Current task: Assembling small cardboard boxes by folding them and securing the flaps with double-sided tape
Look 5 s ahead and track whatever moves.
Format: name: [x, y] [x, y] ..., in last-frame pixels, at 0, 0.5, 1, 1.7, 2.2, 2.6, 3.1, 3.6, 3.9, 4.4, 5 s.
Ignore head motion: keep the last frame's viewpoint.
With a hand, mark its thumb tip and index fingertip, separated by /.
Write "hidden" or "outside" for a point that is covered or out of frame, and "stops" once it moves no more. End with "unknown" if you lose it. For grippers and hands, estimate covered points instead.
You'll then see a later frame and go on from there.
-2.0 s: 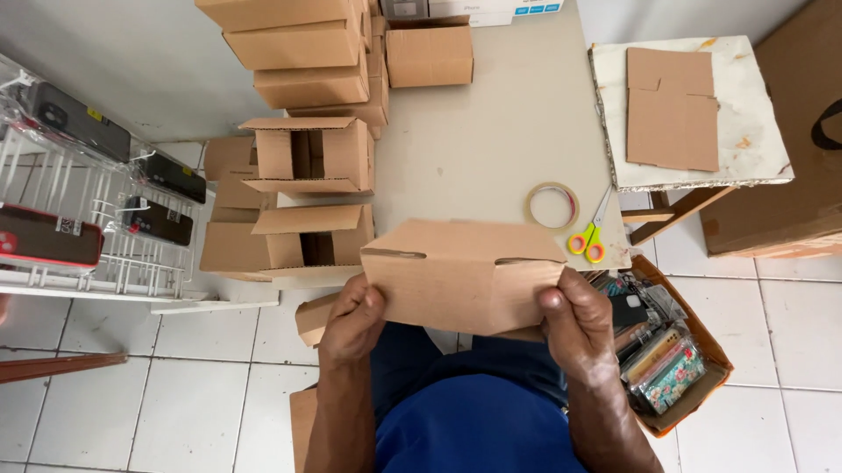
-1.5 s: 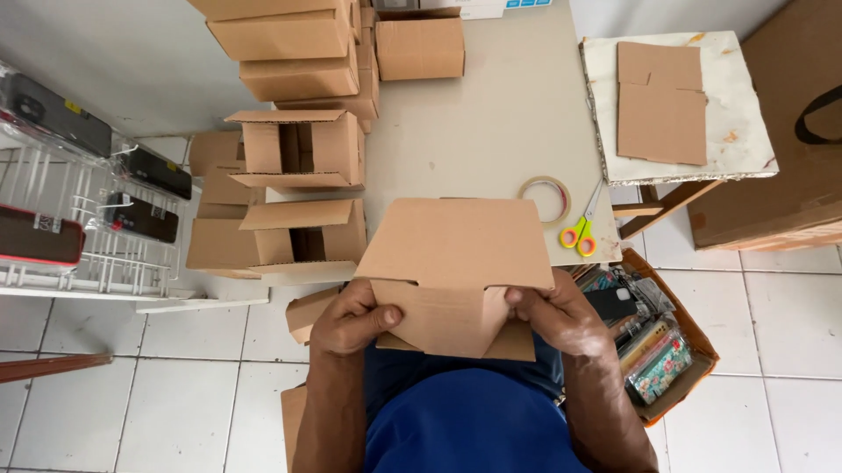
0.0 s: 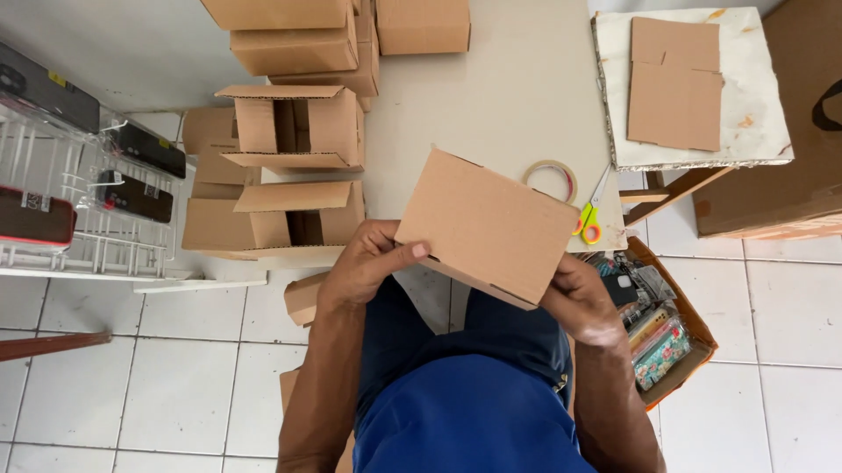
small brown cardboard box: [487, 229] [487, 248] [493, 244] [459, 230] [462, 242] [471, 245] [472, 240] [455, 220] [456, 216] [462, 208] [459, 192]
left hand: [423, 250]/[431, 247] [426, 268]/[443, 228] [437, 249]/[449, 211] [418, 217]/[382, 187] [415, 222]/[394, 189] [429, 225]/[407, 191] [427, 222]/[396, 189] [402, 214]/[369, 176] [406, 212]/[377, 173] [418, 204]/[396, 171] [398, 198]/[397, 175]
right hand: [529, 292]/[522, 267] [527, 286]/[519, 250] [517, 279]/[513, 291] [476, 291]/[475, 251] [497, 276]/[503, 209] [484, 264]/[501, 230] [496, 241]/[507, 210] [549, 255]/[521, 190] [539, 244]/[513, 191] [534, 236]/[511, 196] [530, 223]/[508, 200]

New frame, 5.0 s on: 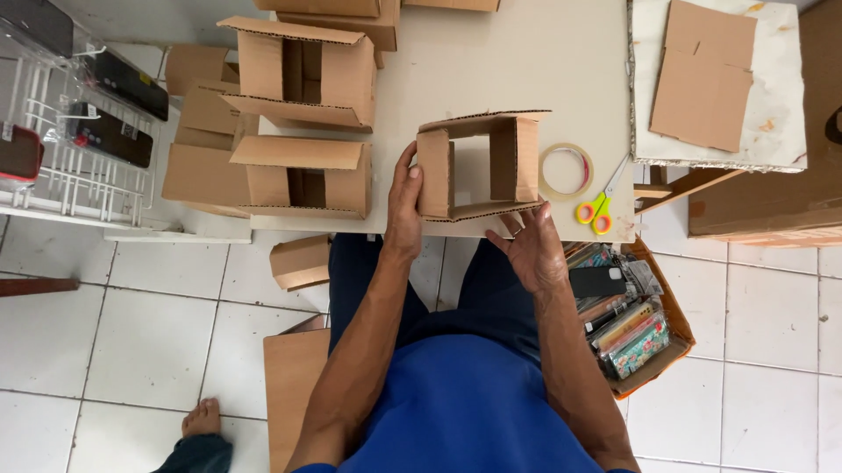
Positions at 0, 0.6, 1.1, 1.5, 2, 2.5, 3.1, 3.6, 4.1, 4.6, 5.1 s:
small brown cardboard box: [479, 167] [481, 163] [486, 175] [486, 184] [485, 195] [484, 193] [468, 186] [464, 179] [469, 183] stops
left hand: [417, 166]/[414, 141] [420, 175]/[415, 142] [445, 185]/[423, 139] [445, 193]/[423, 141] [437, 191]/[421, 145] [438, 179]/[422, 148] [430, 170]/[413, 148] [428, 167]/[410, 148] [431, 166]/[416, 148] [426, 171]/[417, 151] [445, 190]/[420, 152]
right hand: [549, 207]/[524, 180] [552, 195]/[527, 175] [554, 211]/[531, 180] [550, 233]/[520, 186] [529, 215]/[509, 189] [522, 203]/[510, 184] [514, 237]/[513, 177] [508, 224]/[533, 187] [492, 229]/[506, 197] [493, 206]/[501, 196] [501, 205]/[514, 188]

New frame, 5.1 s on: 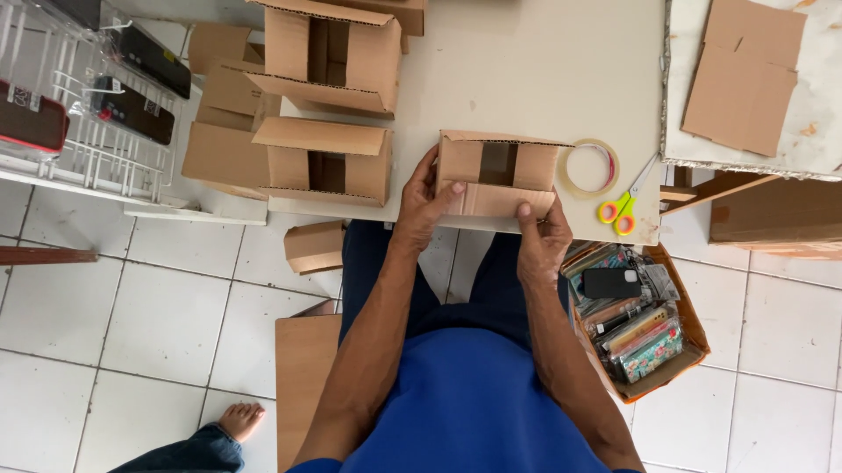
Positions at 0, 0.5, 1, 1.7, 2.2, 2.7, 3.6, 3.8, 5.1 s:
small brown cardboard box: [497, 177] [498, 180] [498, 181] [497, 177] [496, 179] [495, 185] [484, 190] [483, 193] [496, 184]
left hand: [466, 182]/[442, 142] [464, 181]/[442, 143] [461, 186]/[440, 144] [452, 181]/[438, 145] [452, 181]/[436, 148] [449, 184]/[439, 151] [440, 183]/[431, 147] [479, 227]/[450, 147] [480, 186]/[454, 152]
right hand: [521, 200]/[536, 183] [533, 204]/[555, 192] [528, 206]/[550, 184] [536, 199]/[547, 183] [535, 197]/[545, 183] [582, 191]/[550, 151] [507, 221]/[526, 170] [506, 237]/[536, 177] [505, 209]/[523, 162]

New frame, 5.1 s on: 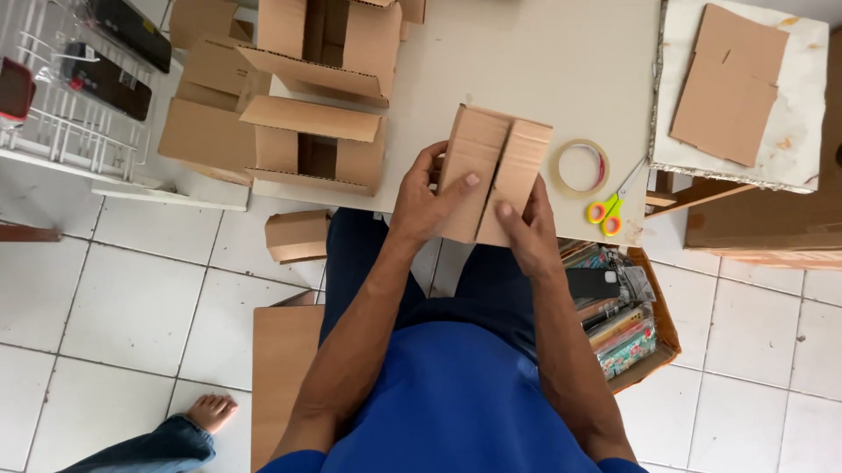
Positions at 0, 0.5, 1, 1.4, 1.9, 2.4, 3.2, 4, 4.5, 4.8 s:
small brown cardboard box: [493, 176] [486, 172] [480, 169] [483, 169] [480, 169] [481, 169] [483, 158] [485, 151] stops
left hand: [479, 177]/[452, 142] [459, 152]/[442, 143] [449, 150]/[441, 138] [480, 183]/[466, 147] [474, 185]/[469, 152] [474, 193]/[465, 159] [472, 204]/[459, 162] [472, 197]/[445, 152] [472, 198]/[450, 155] [473, 198]/[457, 158]
right hand: [501, 202]/[520, 157] [490, 181]/[520, 150] [485, 184]/[518, 159] [493, 186]/[503, 158] [487, 184]/[492, 158] [489, 189]/[494, 158] [492, 178]/[497, 148] [487, 182]/[504, 147] stops

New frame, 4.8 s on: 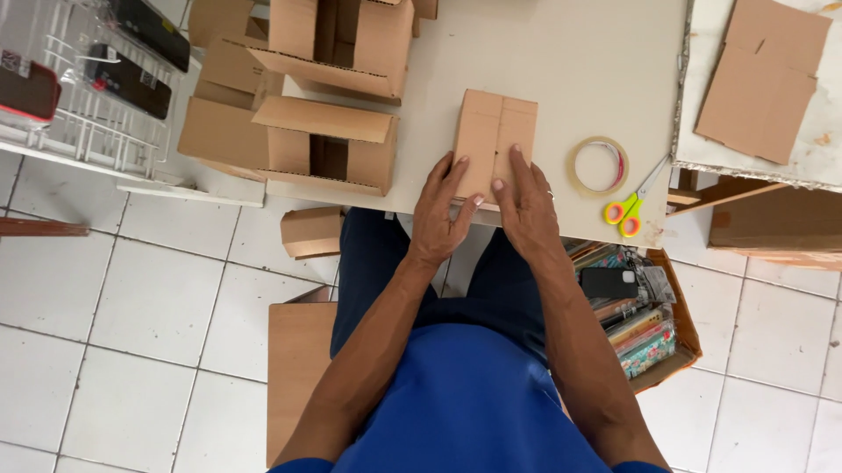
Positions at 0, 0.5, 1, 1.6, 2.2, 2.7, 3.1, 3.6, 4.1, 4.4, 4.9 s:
small brown cardboard box: [495, 148] [495, 147] [496, 146] [495, 148] [494, 147] [494, 147] [500, 154] [560, 167] [493, 156] [506, 189] [502, 165]
left hand: [481, 197]/[465, 156] [481, 197]/[464, 155] [483, 196]/[465, 155] [483, 195]/[468, 155] [476, 184]/[467, 155] [475, 184]/[468, 152] [482, 199]/[451, 134] [562, 263]/[479, 123] [487, 219]/[478, 134] [473, 210]/[498, 156] [481, 136]/[466, 121]
right hand: [496, 181]/[514, 148] [498, 180]/[518, 145] [496, 181]/[518, 145] [492, 183]/[513, 146] [506, 181]/[511, 149] [507, 182]/[510, 148] [504, 195]/[549, 158] [506, 212]/[588, 161] [536, 257]/[576, 232] [592, 234]/[586, 163] [517, 192]/[553, 158]

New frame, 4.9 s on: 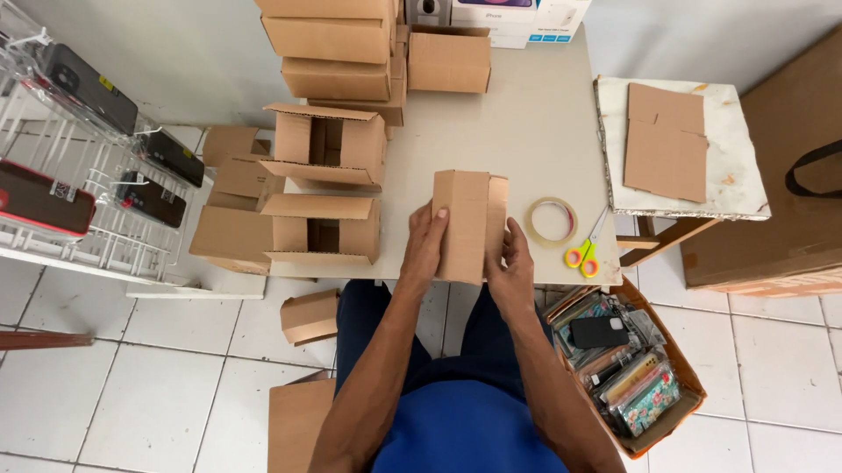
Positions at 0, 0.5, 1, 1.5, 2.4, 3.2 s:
small brown cardboard box: [468, 226] [461, 222] [459, 203] stops
left hand: [444, 203]/[435, 196] [467, 216]/[436, 195] [459, 192]/[425, 172] [458, 189]/[425, 173] [461, 196]/[430, 177] [454, 191]/[427, 176]
right hand: [485, 247]/[511, 218] [474, 231]/[496, 211] [460, 202]/[488, 178] [460, 195]/[485, 176] [460, 201]/[487, 187] [457, 193]/[481, 181]

